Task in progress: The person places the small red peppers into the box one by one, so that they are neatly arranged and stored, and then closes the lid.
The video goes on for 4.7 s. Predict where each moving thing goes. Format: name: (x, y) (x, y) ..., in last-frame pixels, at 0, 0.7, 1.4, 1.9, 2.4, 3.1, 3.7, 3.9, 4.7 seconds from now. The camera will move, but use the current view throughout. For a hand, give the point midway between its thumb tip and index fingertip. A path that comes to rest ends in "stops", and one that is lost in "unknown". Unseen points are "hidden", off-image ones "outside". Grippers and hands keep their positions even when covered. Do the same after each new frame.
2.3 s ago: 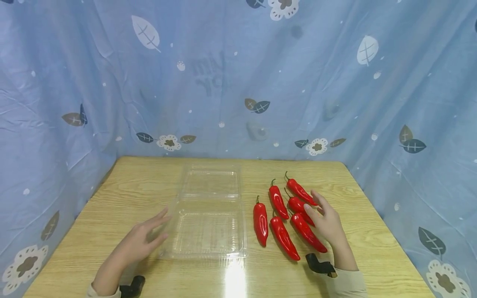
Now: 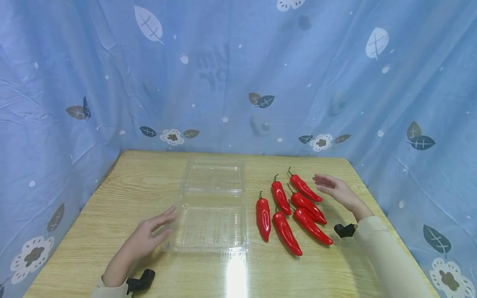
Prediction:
slender red pepper: (304, 187) (304, 187) (303, 187) (304, 187) (311, 184) (309, 185) (299, 189) (293, 192) (265, 207)
right hand: (317, 181) (309, 186) (306, 188) (307, 188) (315, 185) (313, 186) (304, 190) (298, 194) (272, 211)

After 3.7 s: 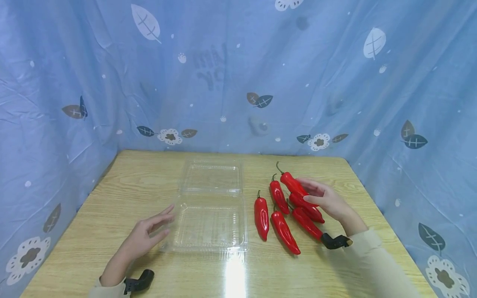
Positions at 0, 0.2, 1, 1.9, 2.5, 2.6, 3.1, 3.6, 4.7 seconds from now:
slender red pepper: (297, 188) (291, 192) (264, 206) (239, 214) (223, 216) (221, 217) (215, 220) (212, 226) (209, 238)
right hand: (302, 190) (296, 193) (270, 210) (244, 216) (227, 219) (225, 219) (218, 221) (214, 227) (210, 239)

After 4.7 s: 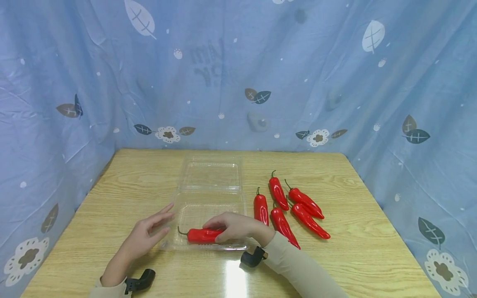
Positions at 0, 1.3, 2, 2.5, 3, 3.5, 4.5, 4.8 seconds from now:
right hand: (210, 237) (208, 237) (205, 231) (205, 217) (219, 208) (241, 198) (290, 188) (298, 185)

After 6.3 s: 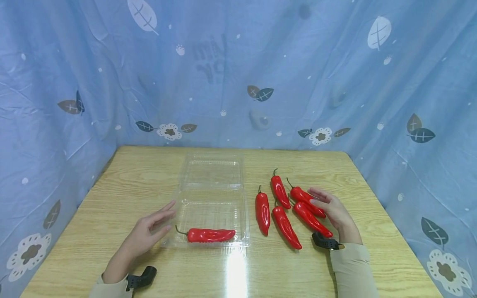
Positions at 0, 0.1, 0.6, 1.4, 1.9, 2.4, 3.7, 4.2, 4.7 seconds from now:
plump red pepper: (306, 199) (306, 199) (306, 199) (306, 199) (306, 198) (306, 198) (311, 197) (310, 193) (304, 190)

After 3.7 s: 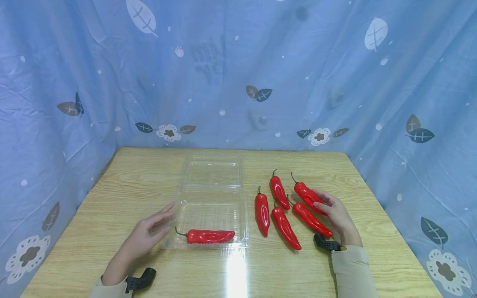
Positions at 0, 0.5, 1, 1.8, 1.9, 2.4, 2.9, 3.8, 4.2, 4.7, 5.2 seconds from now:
plump red pepper: (310, 197) (309, 194) (303, 191) (272, 198) (268, 199) (251, 205) (236, 203) (215, 211) (213, 215) (213, 218) (213, 220)
right hand: (315, 197) (314, 194) (308, 190) (277, 198) (273, 200) (254, 205) (239, 202) (218, 210) (215, 214) (215, 217) (214, 219)

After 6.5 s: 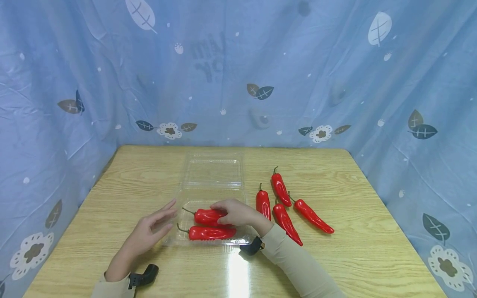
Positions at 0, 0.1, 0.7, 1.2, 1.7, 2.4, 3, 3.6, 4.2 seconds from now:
right hand: (214, 218) (214, 217) (211, 210) (220, 200) (244, 192) (294, 193) (312, 201) (310, 212) (310, 216)

